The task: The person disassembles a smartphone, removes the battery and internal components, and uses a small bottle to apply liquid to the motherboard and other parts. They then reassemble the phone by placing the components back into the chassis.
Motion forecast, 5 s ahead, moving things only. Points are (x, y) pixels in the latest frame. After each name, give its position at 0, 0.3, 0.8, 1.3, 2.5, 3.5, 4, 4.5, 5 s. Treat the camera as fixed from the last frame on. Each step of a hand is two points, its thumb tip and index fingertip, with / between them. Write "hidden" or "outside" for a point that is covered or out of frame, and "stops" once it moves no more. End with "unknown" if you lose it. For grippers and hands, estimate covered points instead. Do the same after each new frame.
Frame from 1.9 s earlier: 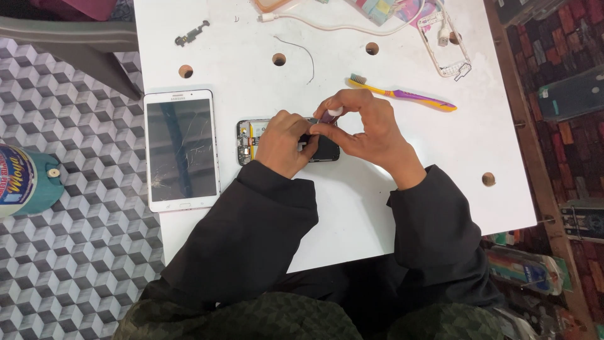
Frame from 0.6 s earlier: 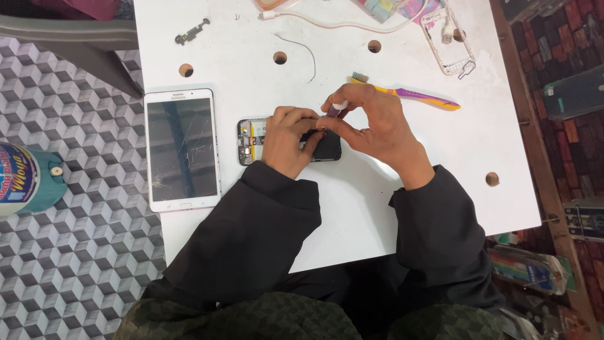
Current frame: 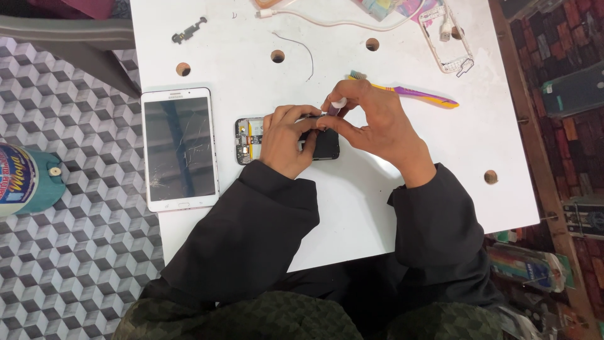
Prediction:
purple screwdriver with white cap: (335, 108) (336, 108) (338, 108) (338, 108) (328, 114) (330, 107) (327, 108) (325, 115) (334, 108)
left hand: (313, 136)/(321, 130) (315, 136)/(323, 129) (315, 137)/(322, 130) (315, 138)/(323, 132) (328, 152)/(323, 127) (334, 164)/(324, 121) (328, 146)/(326, 133) (328, 145)/(321, 126) (337, 160)/(323, 142)
right hand: (320, 121)/(333, 93) (320, 123)/(333, 94) (322, 122)/(336, 92) (322, 122)/(336, 94) (327, 123)/(345, 103) (324, 120)/(338, 94) (312, 122)/(327, 96) (314, 132)/(331, 98) (327, 123)/(342, 89)

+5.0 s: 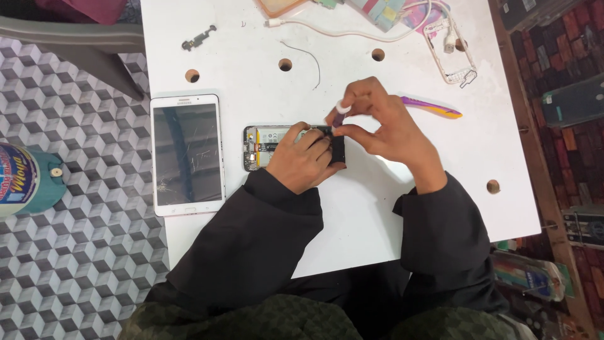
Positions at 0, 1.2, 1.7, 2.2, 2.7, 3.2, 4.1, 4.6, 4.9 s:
purple screwdriver with white cap: (340, 115) (399, 77) (387, 87) (351, 92) (346, 99) (345, 101) (344, 113) (350, 119) (349, 108)
left hand: (341, 166)/(327, 148) (340, 172)/(331, 155) (337, 169)/(333, 136) (338, 166)/(322, 103) (339, 165)/(323, 105) (339, 165)/(324, 107) (331, 149)/(325, 124) (338, 170)/(320, 121) (336, 165)/(321, 120)
right hand: (332, 130)/(348, 97) (392, 74)/(406, 38) (377, 91)/(374, 83) (341, 97)/(349, 74) (332, 108)/(345, 84) (330, 110)/(343, 88) (342, 126)/(349, 97) (347, 102)/(345, 97) (340, 108)/(346, 97)

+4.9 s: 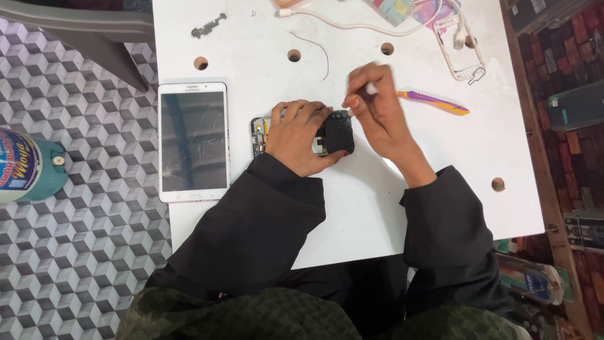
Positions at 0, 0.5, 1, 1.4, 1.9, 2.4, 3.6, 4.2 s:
purple screwdriver with white cap: (359, 97) (354, 102) (352, 99) (356, 94) (373, 96) (364, 104) (359, 106) (390, 100)
black plastic motherboard cover: (339, 132) (339, 132) (339, 132) (339, 132) (339, 128) (336, 126) (335, 133) (360, 110)
left hand: (342, 157)/(328, 111) (343, 153)/(326, 110) (339, 144)/(327, 108) (342, 156)/(327, 111) (339, 147)/(334, 111) (336, 136)/(332, 105) (325, 126)/(326, 119) (322, 119)/(319, 114)
right hand: (350, 97)/(356, 87) (345, 106)/(360, 88) (350, 97)/(363, 88) (351, 92)/(362, 73) (351, 114)/(353, 77) (347, 127)/(337, 91) (339, 131)/(330, 98) (364, 119)/(358, 104)

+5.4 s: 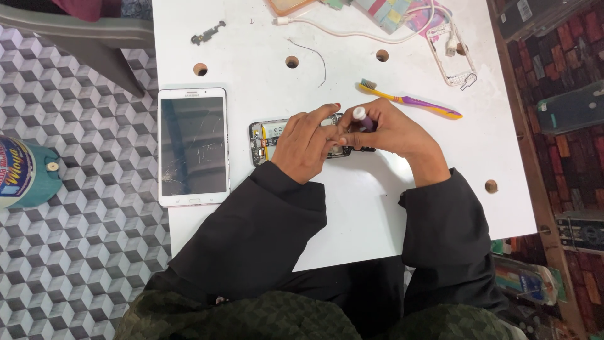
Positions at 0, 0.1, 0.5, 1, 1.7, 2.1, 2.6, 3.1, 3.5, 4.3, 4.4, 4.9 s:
purple screwdriver with white cap: (365, 120) (366, 119) (375, 108) (382, 91) hidden hidden hidden hidden hidden (336, 119) (336, 118) (410, 71)
phone motherboard: (336, 140) (336, 140) (336, 140) (336, 140) (336, 140) (336, 140) (336, 140) (335, 138) (335, 138) (336, 139) (335, 138) (377, 92)
left hand: (332, 140)/(336, 128) (332, 140)/(336, 127) (323, 131)/(325, 121) (326, 136)/(318, 128) (322, 129)/(314, 129) (325, 128)/(318, 128) (327, 132)/(317, 133) (322, 126)/(313, 130) (320, 121)/(308, 134) (301, 115)/(308, 132) (302, 114)/(309, 131) (325, 128)/(318, 135)
right hand: (341, 143)/(341, 137) (341, 143)/(341, 137) (359, 121)/(363, 118) (363, 109)/(371, 91) (334, 162)/(331, 120) (333, 161)/(330, 119) (333, 163)/(329, 120) (332, 165)/(328, 123) (333, 167)/(328, 121) (333, 170)/(331, 119) (334, 171)/(332, 120) (392, 75)/(394, 65)

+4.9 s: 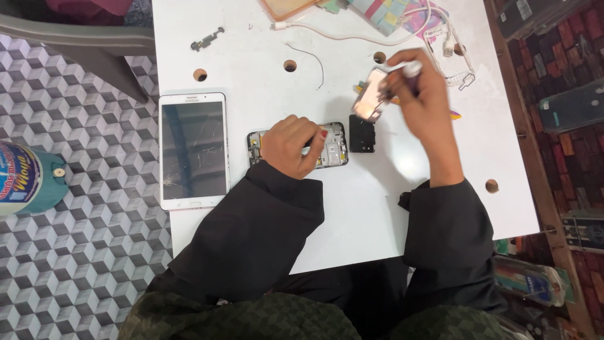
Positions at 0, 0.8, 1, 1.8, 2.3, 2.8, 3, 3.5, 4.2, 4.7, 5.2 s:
purple screwdriver with white cap: (406, 75) (435, 66) (427, 66) (363, 108) (325, 165) (434, 69) (476, 67) (450, 109) (296, 199) (297, 178) (397, 105)
phone motherboard: (373, 95) (404, 77) stops
white phone battery with yellow edges: (307, 153) (307, 153) (307, 153) (303, 143) (298, 150) (416, 57) (443, 69) (420, 142) (404, 144) stops
small charging circuit board: hidden hidden hidden hidden hidden hidden (276, 178) (276, 178) (274, 177) (273, 177) (370, 122)
left hand: (322, 131)/(316, 139) (319, 183)/(325, 138) (319, 175)/(319, 136) (315, 139)/(304, 123) (281, 118)/(271, 118) (307, 132)/(312, 123) (372, 230)/(383, 223) (368, 271)/(382, 263) (372, 264)/(382, 259) stops
right hand: (388, 79)/(390, 69) (427, 67)/(431, 59) (418, 65)/(416, 57) (356, 101)/(351, 94) (302, 161)/(319, 149) (440, 76)/(435, 47) (473, 71)/(465, 48) (430, 125)/(425, 115) (287, 200)/(265, 164) (277, 189)/(282, 178) (375, 113)/(375, 113)

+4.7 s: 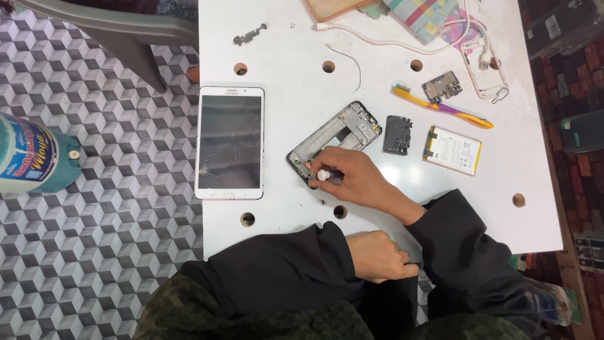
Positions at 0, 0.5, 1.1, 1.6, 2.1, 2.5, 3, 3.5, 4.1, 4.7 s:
purple screwdriver with white cap: (331, 176) (432, 113) (338, 151) (307, 173) (341, 158) (412, 128) (420, 120) (346, 154) (421, 93) (406, 106)
opened smartphone chassis: (334, 144) (334, 144) (334, 144) (334, 144) (334, 144) (334, 144) (334, 144) (334, 144) (334, 144) (328, 157)
small charging circuit board: (311, 173) (406, 127) (403, 134) (403, 134) (403, 134) (403, 134) (403, 134) (403, 134) hidden hidden
left hand: (390, 268)/(402, 263) (390, 270)/(400, 264) (386, 269)/(397, 264) (386, 270)/(394, 266) (387, 270)/(398, 266) (385, 273)/(397, 268) (385, 273)/(395, 267) (383, 274)/(395, 266) (371, 185)/(379, 162) (362, 172)/(362, 160)
right hand: (310, 186)/(316, 174) (409, 119)/(408, 119) (329, 148)/(324, 140) (308, 173)/(295, 151) (346, 158)/(336, 144) (409, 130)/(410, 126) (412, 108)/(398, 125) (334, 157)/(330, 152) (420, 83)/(411, 94) (401, 96)/(396, 105)

